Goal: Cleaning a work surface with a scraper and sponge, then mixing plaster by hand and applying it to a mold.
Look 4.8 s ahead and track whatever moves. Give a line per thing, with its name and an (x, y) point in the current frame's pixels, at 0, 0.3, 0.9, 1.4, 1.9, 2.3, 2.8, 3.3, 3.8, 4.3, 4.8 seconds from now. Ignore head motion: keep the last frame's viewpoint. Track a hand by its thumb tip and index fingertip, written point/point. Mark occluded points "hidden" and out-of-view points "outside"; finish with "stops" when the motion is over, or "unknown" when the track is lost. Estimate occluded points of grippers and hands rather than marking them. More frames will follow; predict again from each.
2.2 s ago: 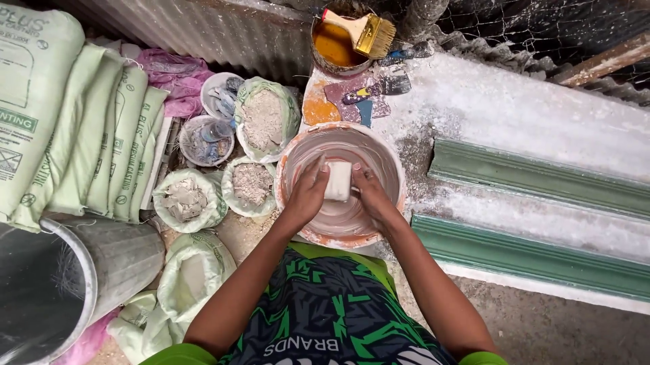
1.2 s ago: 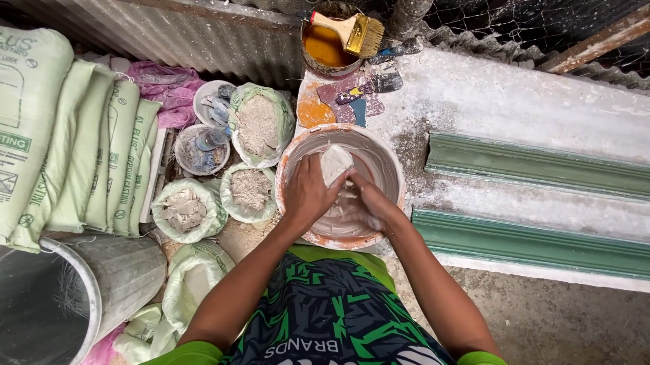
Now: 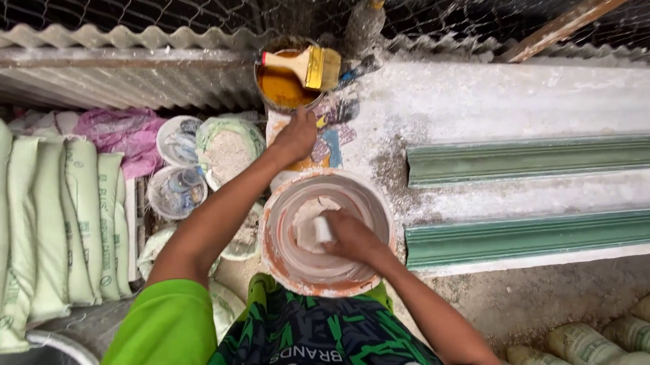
orange plastic bucket: (327, 232) (327, 232) (327, 232) (327, 232) (327, 232) (327, 232) (328, 231) (339, 221) (323, 238) (308, 262) (309, 274)
small white plastic scoop: (323, 229) (324, 210) (313, 220) (320, 215) (323, 208) (360, 141) (359, 158) stops
putty knife with purple and yellow handle: (333, 116) (247, 186) (282, 257) (205, 258) (261, 248) (259, 164) (294, 188) stops
left hand: (312, 135)/(313, 125) (254, 196)/(233, 163) (275, 294)/(265, 286) (245, 291)/(241, 279) (270, 280)/(260, 263) (264, 172)/(263, 170) (271, 200)/(275, 187) (267, 209)/(273, 195) (255, 216)/(263, 203) (300, 216)/(284, 196) (278, 208)/(263, 177)
right hand: (322, 248)/(322, 215) (334, 228)/(339, 197) (329, 233)/(329, 198) (335, 230)/(338, 196) (336, 224)/(340, 191) (387, 128)/(380, 144) (380, 218)/(382, 209) (382, 220)/(373, 211) (386, 199)/(358, 193) (346, 198)/(346, 180) (348, 207)/(337, 186)

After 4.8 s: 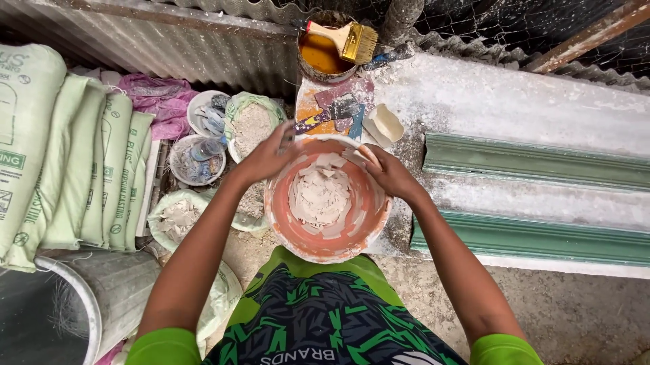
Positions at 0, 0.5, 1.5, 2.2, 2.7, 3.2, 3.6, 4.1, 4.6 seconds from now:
orange plastic bucket: (328, 199) (324, 203) (327, 204) (324, 185) (327, 180) (350, 196) (360, 190) (360, 169) (332, 176)
putty knife with purple and yellow handle: (327, 115) (327, 115) (327, 115) (327, 115) (327, 115) (327, 115) (330, 106) (304, 92) (352, 177)
left hand: (306, 146)/(294, 122) (331, 158)/(323, 153) (330, 176)/(350, 133) (263, 169)/(279, 167) (290, 197)/(294, 183) (315, 210)/(313, 187) (312, 136)/(308, 116) (287, 150)/(271, 135) (354, 206)/(356, 219)
right hand: (366, 166)/(359, 146) (356, 151)/(355, 137) (361, 171)/(357, 167) (395, 178)/(370, 165) (410, 181)/(379, 171) (436, 184)/(399, 179) (403, 192)/(399, 165) (390, 177)/(380, 153) (338, 160)/(330, 145)

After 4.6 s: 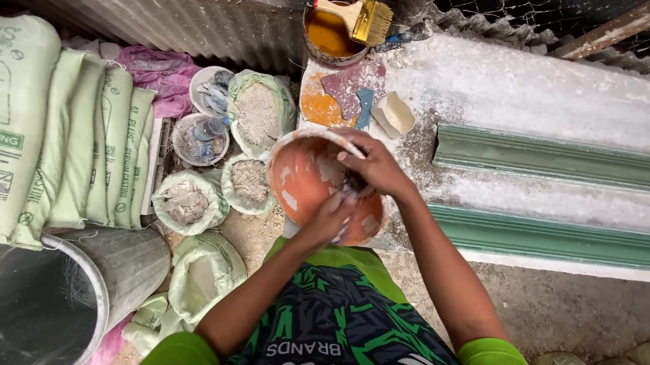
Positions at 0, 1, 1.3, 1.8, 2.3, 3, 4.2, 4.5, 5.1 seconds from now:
orange plastic bucket: (327, 187) (333, 175) (344, 167) (332, 190) (327, 181) (320, 177) (328, 189) (327, 192) (326, 195)
putty knife with purple and yellow handle: (346, 197) (351, 214) (350, 240) (281, 193) (298, 166) (309, 159) (324, 175) (326, 185) (307, 183)
left hand: (354, 203)/(356, 217) (366, 241)/(358, 231) (364, 255)/(351, 258) (264, 185)/(247, 199) (267, 175)/(265, 179) (296, 173)/(303, 165) (314, 187)/(314, 196) (308, 193)/(308, 198) (290, 198)/(298, 195)
right hand: (339, 156)/(332, 138) (358, 150)/(357, 128) (389, 150)/(391, 127) (358, 165)/(343, 142) (343, 148)/(325, 127) (336, 139)/(322, 122) (346, 161)/(333, 138) (342, 157)/(330, 136) (335, 165)/(323, 144)

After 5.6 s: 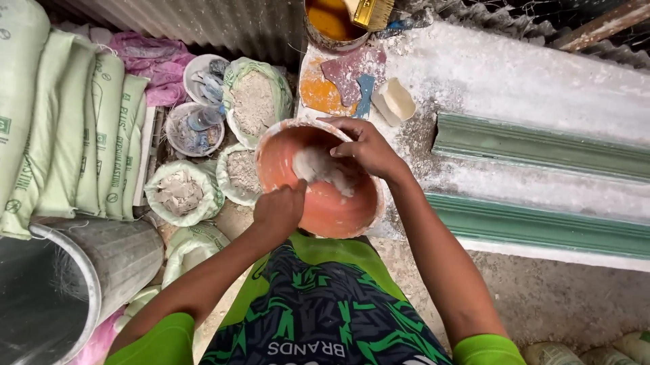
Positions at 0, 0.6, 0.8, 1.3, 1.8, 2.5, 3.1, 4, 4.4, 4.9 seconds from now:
orange plastic bucket: (321, 178) (323, 175) (324, 174) (384, 164) (316, 199) (131, 193) (76, 163) (385, 180) (382, 167) (386, 156)
putty knife with purple and yellow handle: (309, 177) (328, 178) (323, 175) (287, 142) (329, 141) (329, 141) (329, 141) (329, 141) (331, 96) (342, 83)
wide paintbrush with wooden handle: (360, 9) (360, 9) (360, 9) (360, 9) (360, 9) (360, 9) (360, 9) (360, 9) (360, 9) outside
left hand: (293, 201)/(298, 187) (325, 202)/(327, 201) (312, 197)/(314, 185) (289, 172)/(290, 165) (276, 186)/(288, 174) (100, 206)/(126, 227) (45, 189)/(20, 157) (331, 178)/(320, 167) (318, 119)/(313, 107) outside
right hand: (336, 152)/(324, 129) (348, 150)/(334, 129) (356, 151)/(343, 128) (422, 177)/(419, 177) (361, 177)/(351, 165) (168, 173)/(153, 191) (174, 156)/(183, 161) (437, 188)/(437, 161) (432, 160)/(420, 136) (432, 125)/(417, 115)

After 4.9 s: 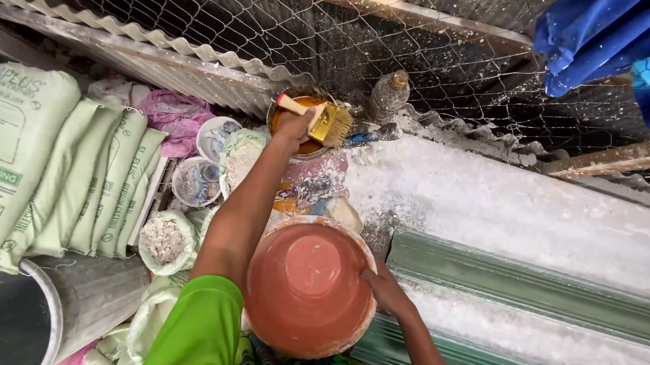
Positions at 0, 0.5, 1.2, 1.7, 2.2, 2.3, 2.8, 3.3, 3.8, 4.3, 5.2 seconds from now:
orange plastic bucket: (309, 286) (311, 288) (278, 302) (241, 309) (252, 308) (254, 306) (260, 319) (258, 310) (256, 331) (252, 323) (245, 317)
wide paintbrush with wooden handle: (316, 119) (302, 111) (170, 251) (237, 276) (270, 288) (249, 282) (278, 298) (283, 333) (272, 298) (271, 279) (281, 275)
left hand: (313, 110)/(312, 116) (301, 123)/(297, 103) (168, 246)/(171, 224) (268, 279)/(272, 281) (268, 281)/(275, 285) (261, 282)/(259, 284) (278, 286)/(274, 296) (290, 333)/(286, 322) (272, 309)/(268, 300) (283, 291)/(275, 290) (292, 297)/(288, 293)
right hand: (360, 263)/(357, 241) (365, 270)/(362, 245) (315, 325)/(331, 279) outside/(275, 319) outside/(298, 332) outside/(303, 333) outside/(313, 330) outside/(312, 326) outside/(308, 325) outside/(304, 332) outside/(296, 315)

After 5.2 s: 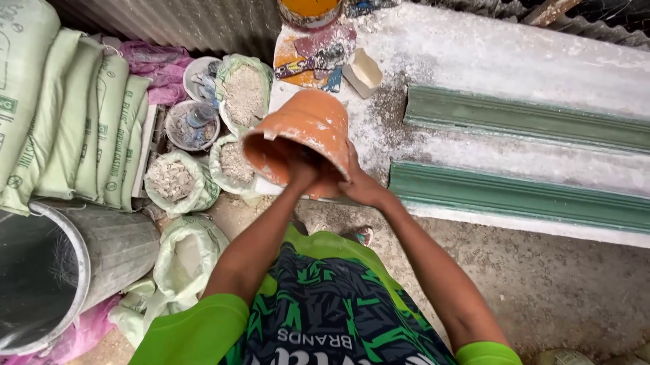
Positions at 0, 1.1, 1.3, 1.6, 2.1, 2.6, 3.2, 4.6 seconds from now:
orange plastic bucket: (300, 142) (312, 145) (314, 144) (314, 145) (310, 154) (302, 163) (312, 173) (389, 149)
wide paintbrush with wooden handle: (308, 158) (311, 164) (307, 162) (327, 194) (323, 164) (330, 174) (310, 170) outside
left hand: (321, 175)/(316, 174) (322, 163)/(312, 159) (334, 176)/(331, 174) (331, 194)/(327, 186) (351, 167)/(336, 149) (343, 175)/(342, 167) (330, 177)/(326, 177) outside
right hand: (343, 182)/(345, 133) (352, 186)/(358, 138) (351, 186)/(359, 143) (349, 187)/(362, 148) (355, 165)/(364, 145) (329, 144)/(315, 124) (318, 153)/(299, 138) (464, 146)/(443, 141)

